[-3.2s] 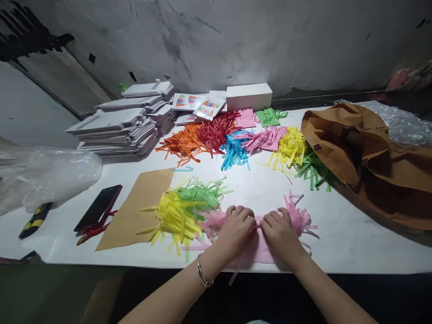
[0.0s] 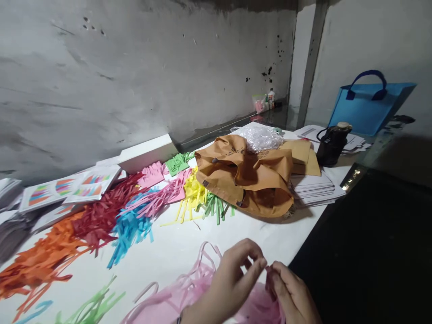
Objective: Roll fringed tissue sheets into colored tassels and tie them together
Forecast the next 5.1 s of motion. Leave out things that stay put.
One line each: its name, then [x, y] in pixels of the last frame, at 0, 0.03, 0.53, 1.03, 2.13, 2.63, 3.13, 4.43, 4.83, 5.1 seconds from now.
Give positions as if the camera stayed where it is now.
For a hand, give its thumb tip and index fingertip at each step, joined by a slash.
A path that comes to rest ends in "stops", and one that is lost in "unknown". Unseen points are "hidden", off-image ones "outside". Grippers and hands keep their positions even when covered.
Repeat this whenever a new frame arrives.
pink fringed tissue tassel: [263, 302] [263, 300] hidden hidden outside outside outside outside stops
pink fringed tissue tassel: [174, 301] [174, 301] [174, 301] [174, 301] [174, 301] [174, 301] outside outside outside outside
left hand: [262, 256]/[262, 265] [263, 243]/[263, 251] unknown

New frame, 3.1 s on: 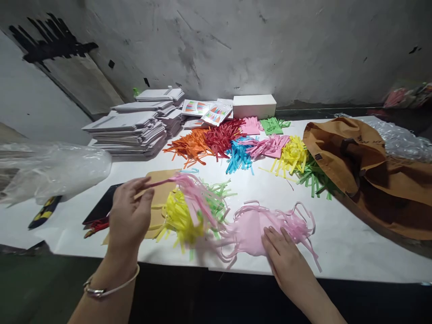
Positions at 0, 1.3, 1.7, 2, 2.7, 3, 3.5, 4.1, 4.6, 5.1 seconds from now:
left hand: [155, 191]/[151, 183] [244, 227]/[244, 235] [246, 220]/[243, 226] [247, 219]/[243, 226] [247, 238]/[252, 241] [245, 229]/[243, 237] [246, 223]/[242, 231] [249, 233]/[251, 238] [243, 229]/[245, 231] [247, 231]/[250, 234]
right hand: [277, 252]/[260, 238] [277, 231]/[276, 238] [282, 223]/[279, 218] [269, 236]/[258, 232] [270, 241]/[266, 239] [271, 230]/[271, 237] [271, 223]/[268, 224] [263, 234]/[260, 240] [272, 229]/[271, 233] [255, 231]/[254, 236]

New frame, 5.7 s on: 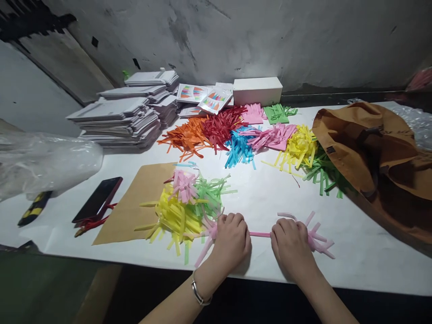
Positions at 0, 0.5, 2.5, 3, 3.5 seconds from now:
pink fringed tissue tassel: [260, 235] [259, 234] hidden hidden [397, 289]
right hand: [275, 231]/[273, 236] [266, 235]/[264, 241] unknown

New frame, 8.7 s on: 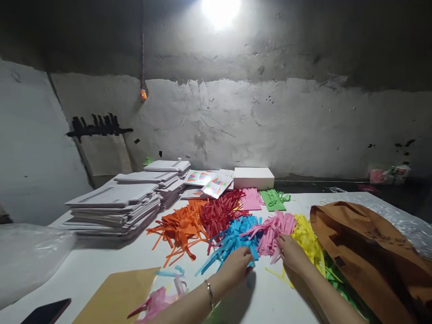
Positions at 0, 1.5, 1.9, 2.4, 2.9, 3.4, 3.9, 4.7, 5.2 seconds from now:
stack of blue fringed tissue sheets: [236, 240] [244, 303] outside outside outside outside outside outside outside
left hand: [249, 269]/[254, 264] [241, 274]/[244, 272] [257, 321]/[254, 304] outside outside outside outside outside outside
right hand: [273, 246]/[274, 241] [270, 251]/[266, 247] [256, 309]/[248, 302] outside/[251, 323] outside outside/[264, 316] outside outside outside

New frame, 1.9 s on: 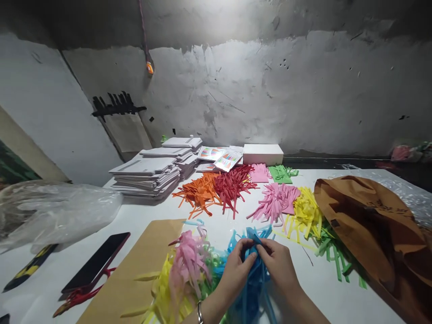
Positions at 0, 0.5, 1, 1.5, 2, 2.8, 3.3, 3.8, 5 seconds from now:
stack of blue fringed tissue sheets: [250, 265] [249, 276] [252, 279] [255, 279] [255, 282] [255, 283] [255, 284] [256, 286] [257, 281]
left hand: [256, 251]/[255, 242] [257, 256]/[252, 253] [258, 257]/[253, 255] [254, 253]/[255, 263] [256, 256]/[256, 267] [260, 258]/[261, 265] [260, 260]/[260, 271] [261, 261]/[262, 273] [255, 267]/[268, 253]
right hand: [256, 244]/[251, 241] [258, 259]/[252, 251] [260, 260]/[258, 263] [263, 258]/[262, 248] [269, 265]/[262, 268] [264, 265]/[266, 272] [262, 266]/[263, 273] [264, 270]/[264, 276] [275, 264]/[267, 264]

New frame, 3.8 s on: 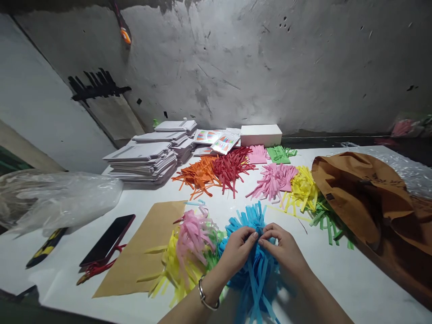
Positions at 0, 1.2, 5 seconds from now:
stack of blue fringed tissue sheets: [253, 252] [254, 247] [271, 160]
stack of pink fringed tissue sheets: [275, 180] [275, 180] [285, 151]
left hand: [258, 232]/[259, 242] [253, 238]/[265, 225] [282, 128]/[279, 127]
right hand: [261, 239]/[261, 244] [272, 234]/[264, 234] unknown

